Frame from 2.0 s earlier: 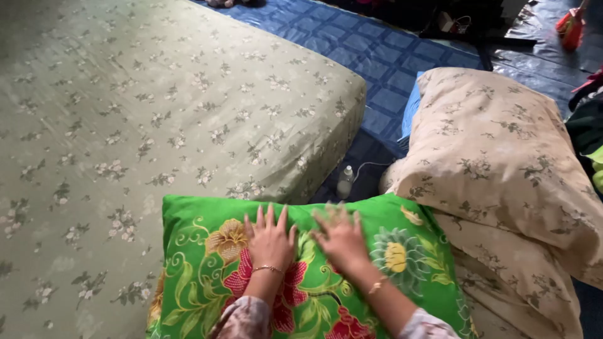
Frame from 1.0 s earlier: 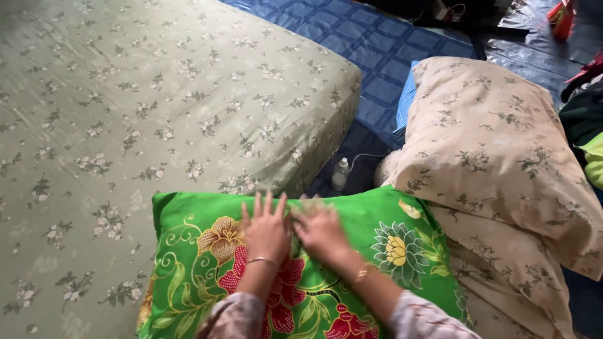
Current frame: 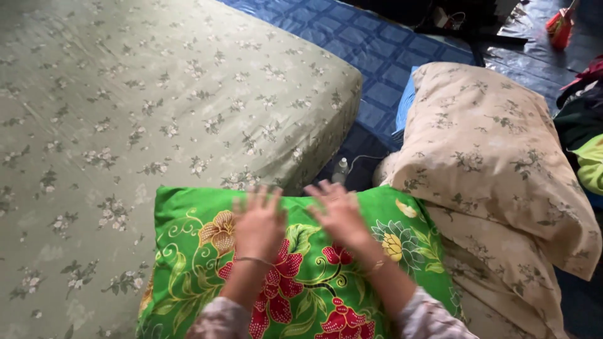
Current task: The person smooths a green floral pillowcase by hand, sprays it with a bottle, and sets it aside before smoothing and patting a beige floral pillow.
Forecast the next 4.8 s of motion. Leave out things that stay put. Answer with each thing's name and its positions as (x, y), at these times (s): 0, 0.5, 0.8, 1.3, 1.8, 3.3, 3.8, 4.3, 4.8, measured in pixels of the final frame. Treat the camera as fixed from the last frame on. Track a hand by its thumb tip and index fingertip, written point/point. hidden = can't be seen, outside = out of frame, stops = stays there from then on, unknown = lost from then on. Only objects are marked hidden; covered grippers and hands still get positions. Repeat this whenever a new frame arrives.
left hand: (284, 210)/(275, 190) (233, 217)/(220, 198) (195, 227)/(174, 212) (299, 259)/(294, 234) (179, 279)/(149, 264) (319, 328)/(312, 297) (177, 323)/(149, 306) (306, 254)/(301, 228) (185, 267)/(162, 249)
right hand: (311, 209)/(311, 189) (336, 218)/(339, 203) (396, 210)/(399, 197) (306, 258)/(303, 236) (413, 236)/(423, 218) (327, 327)/(325, 297) (442, 267)/(445, 255) (304, 265)/(302, 240) (399, 232)/(407, 212)

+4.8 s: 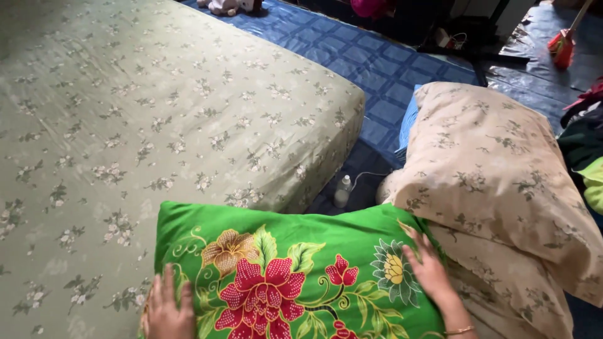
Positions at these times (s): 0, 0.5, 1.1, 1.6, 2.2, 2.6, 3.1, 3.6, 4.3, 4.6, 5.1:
green floral pillow: (297, 282) (308, 282) (301, 280) (304, 284) (306, 284) (305, 272) (305, 281) stops
left hand: (191, 280)/(168, 260) (298, 240)/(295, 218) (178, 231)/(165, 224) (275, 226)/(272, 209) (187, 225)/(178, 219) (291, 215)/(285, 202) (190, 220)/(179, 213) (293, 232)/(288, 211) (204, 231)/(180, 220) (287, 240)/(274, 219) (210, 255)/(189, 236)
right hand: (407, 248)/(415, 227) (295, 254)/(293, 231) (393, 216)/(398, 202) (296, 235)/(296, 219) (393, 209)/(392, 198) (299, 221)/(299, 207) (394, 212)/(397, 205) (297, 237)/(300, 221) (400, 220)/(407, 208) (338, 235)/(337, 218) (396, 236)/(399, 222)

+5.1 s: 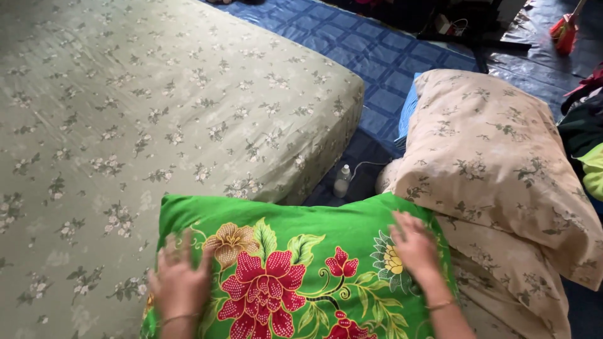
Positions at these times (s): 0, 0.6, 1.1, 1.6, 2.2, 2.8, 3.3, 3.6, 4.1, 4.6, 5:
green floral pillow: (301, 278) (304, 276) (303, 277) (306, 281) (302, 277) (302, 283) (309, 291) (309, 290) (302, 276) stops
left hand: (209, 249)/(187, 231) (302, 272)/(295, 247) (197, 279)/(170, 260) (306, 299)/(294, 270) (193, 285)/(164, 267) (285, 330)/(269, 302) (224, 334)/(196, 317) (309, 316)/(303, 289) outside/(159, 333) (301, 315)/(296, 290) outside/(216, 317)
right hand: (394, 229)/(397, 215) (307, 272)/(305, 249) (404, 242)/(409, 221) (326, 290)/(322, 268) (413, 249)/(423, 229) (331, 327)/(330, 298) (408, 287)/(415, 261) (308, 315)/(304, 285) (415, 300)/(414, 273) (311, 322)/(301, 303) (364, 321)/(361, 293)

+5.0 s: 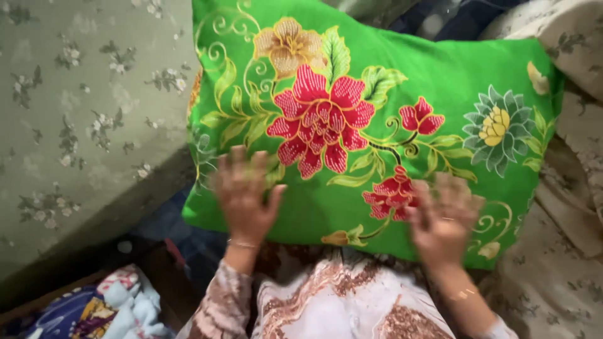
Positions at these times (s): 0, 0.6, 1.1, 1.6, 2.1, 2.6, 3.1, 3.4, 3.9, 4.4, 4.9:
green floral pillow: (363, 141) (367, 145) (357, 138) (364, 140) (343, 146) (359, 145) outside (366, 136) (354, 140) (352, 140) (357, 145)
left hand: (282, 185)/(258, 154) (362, 114)/(366, 78) (262, 15)/outside (388, 92)/(390, 64) (281, 17)/outside outside outside (135, 50)/(159, 80) (334, 78)/(331, 39) (352, 102)/(335, 87) (349, 70)/(336, 69)
right hand: (408, 208)/(419, 183) (372, 127)/(386, 92) (475, 73)/(492, 50) (371, 87)/(374, 54) (473, 76)/(483, 73) (544, 50)/(542, 57) unknown

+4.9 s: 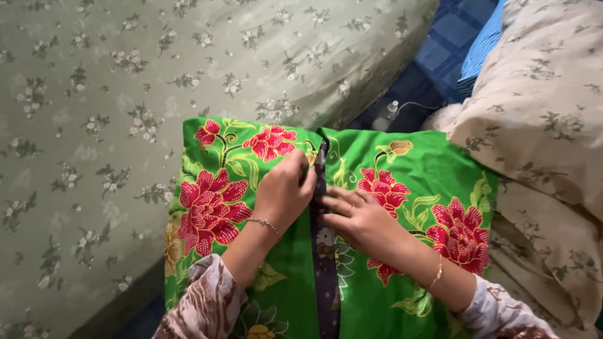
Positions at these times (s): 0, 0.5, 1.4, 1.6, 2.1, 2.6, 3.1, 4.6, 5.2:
green floral pillow: (330, 234) (331, 230) (322, 236) (325, 239) (331, 238) (324, 230) (324, 220) stops
left hand: (312, 170)/(301, 170) (317, 169)/(308, 172) (320, 231)/(310, 234) (312, 218)/(310, 229) (316, 200)/(301, 183) (341, 193)/(334, 167) (340, 187)/(334, 161) (353, 178)/(344, 159) (352, 180)/(344, 160)
right hand: (337, 229)/(327, 215) (347, 245)/(332, 232) outside/(309, 330) outside outside/(304, 330) (367, 188)/(373, 166) (450, 163)/(458, 145) (403, 176)/(407, 157) (383, 181)/(377, 169)

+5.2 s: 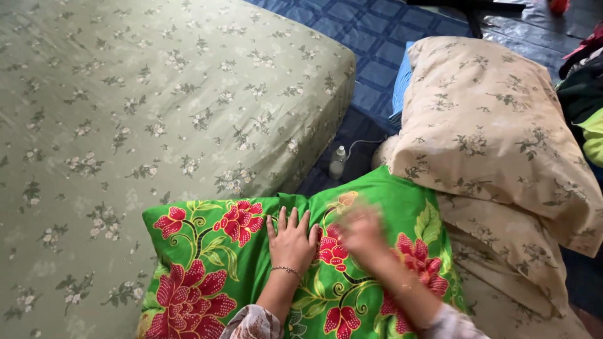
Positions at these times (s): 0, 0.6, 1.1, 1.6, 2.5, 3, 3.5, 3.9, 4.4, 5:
right hand: (343, 221)/(336, 211) (393, 184)/(398, 176) (321, 224)/(319, 208) (386, 181)/(391, 174) (394, 184)/(403, 178) (323, 233)/(319, 215) (398, 216)/(401, 196) (370, 242)/(373, 219) (378, 246)/(381, 223) (325, 275)/(332, 247)

